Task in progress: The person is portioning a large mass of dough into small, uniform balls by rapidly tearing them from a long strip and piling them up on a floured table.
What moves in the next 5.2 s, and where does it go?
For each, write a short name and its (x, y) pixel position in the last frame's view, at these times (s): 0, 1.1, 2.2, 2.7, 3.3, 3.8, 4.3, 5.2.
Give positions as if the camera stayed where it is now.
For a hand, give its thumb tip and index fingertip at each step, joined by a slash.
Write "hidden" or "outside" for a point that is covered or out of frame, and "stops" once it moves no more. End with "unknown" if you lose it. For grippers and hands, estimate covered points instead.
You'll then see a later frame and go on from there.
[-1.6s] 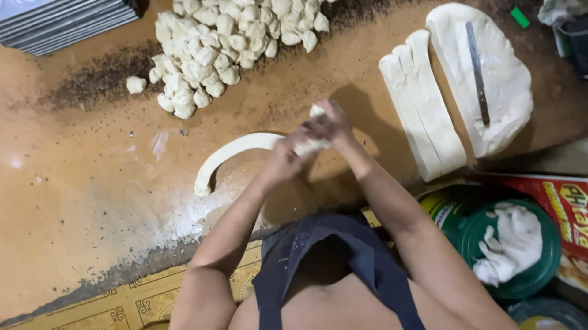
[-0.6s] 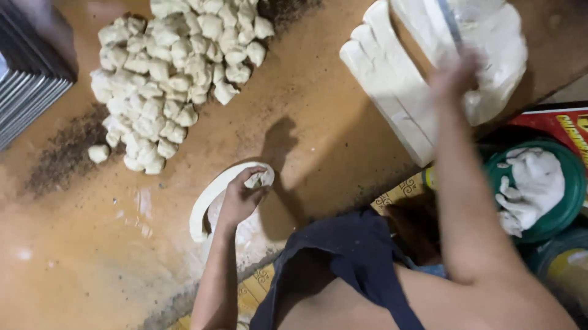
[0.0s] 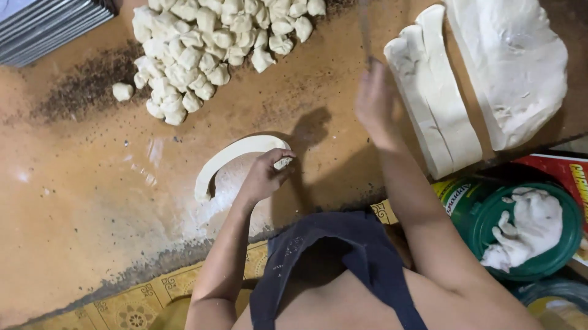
knife with wooden handle: (368, 53) (410, 64) stops
long dough strip: (233, 149) (231, 159) (224, 163) (218, 164) (211, 164) (210, 166) (219, 176) (240, 178)
left hand: (291, 168)/(296, 158) (295, 150)/(284, 94) (283, 145)/(281, 140) (269, 143)/(265, 112) (267, 146)/(260, 121) (258, 161)/(248, 117) (280, 165)/(277, 157) (288, 167)/(286, 149)
right hand: (370, 72)/(372, 61) (309, 132)/(307, 105) (265, 142)/(269, 131) (261, 147)/(258, 140) (260, 152)/(258, 143) (259, 148)/(260, 123) (270, 131)/(275, 109) (299, 115)/(298, 101)

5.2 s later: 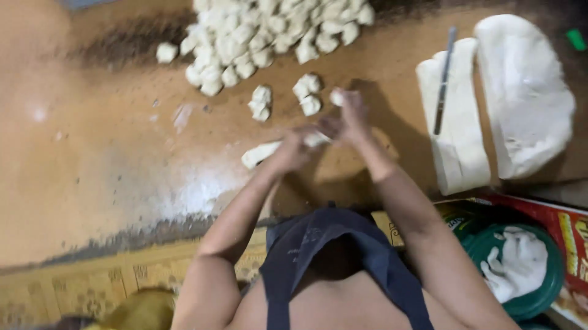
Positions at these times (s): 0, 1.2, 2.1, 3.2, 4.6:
long dough strip: (273, 148) (308, 152) (293, 126) (314, 146) hidden
bunch of small dough pieces: (298, 96) (298, 96) (298, 96) (298, 96) outside
left hand: (320, 147)/(323, 129) (308, 154)/(308, 152) (295, 135)/(299, 92) (321, 148)/(327, 137) (254, 50)/(235, 16)
right hand: (333, 106)/(336, 93) (307, 124)/(315, 109) (289, 131)/(291, 117) (312, 111)/(321, 98) (286, 29)/outside

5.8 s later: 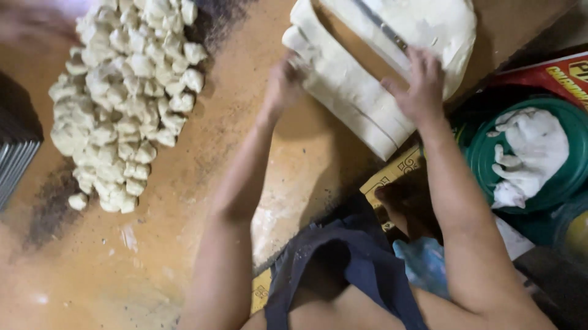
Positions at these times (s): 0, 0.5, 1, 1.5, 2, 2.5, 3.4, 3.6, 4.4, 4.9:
knife with wooden handle: (393, 37) (375, 37) stops
long dough strip: (334, 99) (232, 248) (218, 206) (249, 173) (214, 243) (224, 231) (213, 220) (197, 238) (192, 252) (194, 251)
left hand: (299, 82)/(300, 65) (148, 324)/(142, 311) (209, 231)/(227, 213) (211, 216)/(212, 212) (233, 196)/(208, 190) (223, 197)/(215, 190) (260, 209)/(258, 211) (235, 212)/(205, 192) (222, 211)/(192, 197) (222, 220)/(189, 201)
right hand: (380, 82)/(402, 54) (297, 179)/(306, 160) (222, 216)/(207, 203) (295, 152)/(297, 136) (213, 247)/(217, 232) (196, 236)/(183, 218) (234, 190)/(238, 176) (227, 199)/(209, 180) (211, 225)/(200, 226) (211, 225)/(196, 211)

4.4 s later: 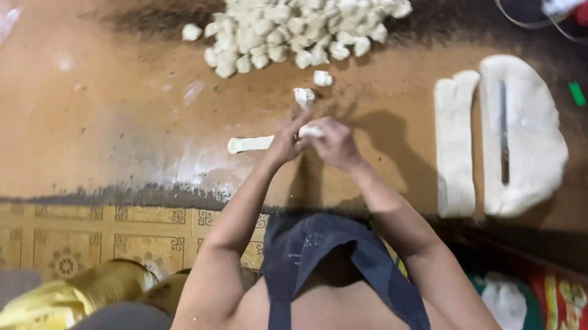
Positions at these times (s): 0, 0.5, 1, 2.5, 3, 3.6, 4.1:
long dough strip: (265, 143) (259, 146) (257, 141) (248, 138) (282, 139) (296, 133) (286, 126)
left hand: (305, 141)/(310, 109) (295, 147)/(298, 111) (296, 147)/(295, 146) (278, 136)/(277, 103) (288, 144)/(296, 142) (295, 141)/(298, 135) (292, 129)/(296, 95)
right hand: (307, 138)/(304, 130) (296, 140)/(300, 120) (294, 119)/(305, 113) (271, 132)/(269, 121) (295, 134)/(307, 100) (284, 133)/(291, 117) (282, 131)/(287, 126)

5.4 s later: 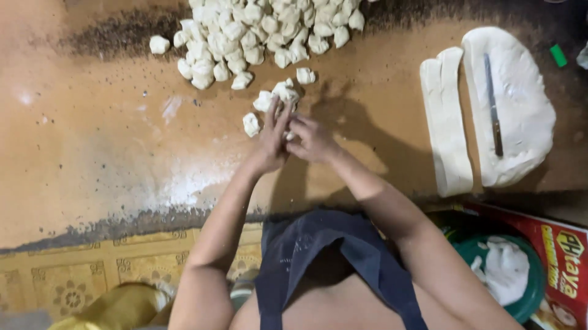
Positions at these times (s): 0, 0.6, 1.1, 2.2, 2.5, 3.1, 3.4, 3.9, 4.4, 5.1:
long dough strip: (435, 128) (435, 128) (435, 128) (452, 173) (490, 174) (308, 151) (299, 154) (291, 149) (281, 146) (284, 152)
bunch of small dough pieces: (278, 95) (274, 89) (251, 37) hidden hidden hidden hidden hidden hidden hidden
left hand: (282, 147)/(288, 94) (268, 142)/(259, 126) (246, 61)/(233, 18) (445, 158)/(450, 137) (435, 161)/(440, 151) (362, 180)/(365, 128) (353, 144)/(347, 109) (346, 139)/(348, 129) (332, 133)/(327, 101) (334, 123)/(325, 101)
right hand: (279, 136)/(284, 119) (292, 136)/(300, 89) (256, 49)/(256, 12) (500, 159)/(533, 143) outside (358, 160)/(367, 153) (345, 144)/(341, 130) (349, 139)/(356, 129) (326, 132)/(326, 123) (331, 130)/(330, 123)

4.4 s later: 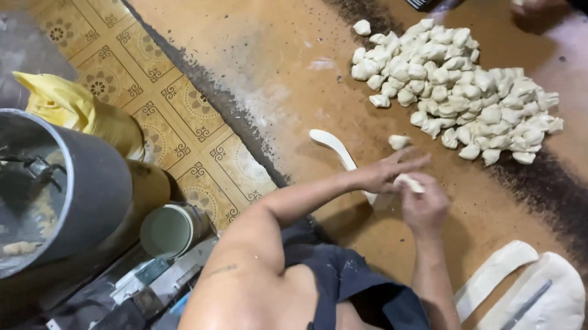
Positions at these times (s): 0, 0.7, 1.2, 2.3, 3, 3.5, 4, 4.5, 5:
long dough strip: (351, 163) (349, 169) (346, 162) (351, 160) (343, 163) (357, 184) (376, 185) (375, 179) (374, 191)
left hand: (396, 193)/(424, 169) (403, 190)/(417, 170) (385, 191)/(406, 162) (387, 205)/(385, 205) (382, 198)/(384, 194) (361, 198)/(358, 199) (381, 195)/(381, 195) (377, 183)/(401, 157) (378, 202)/(377, 202)
right hand: (401, 185)/(409, 179) (409, 186)/(413, 182) (390, 187)/(403, 177) (387, 177)/(404, 174) (378, 173)/(401, 165) (378, 179)/(382, 180) (381, 173)/(391, 176) (383, 175)/(384, 171) (385, 182)/(393, 185)

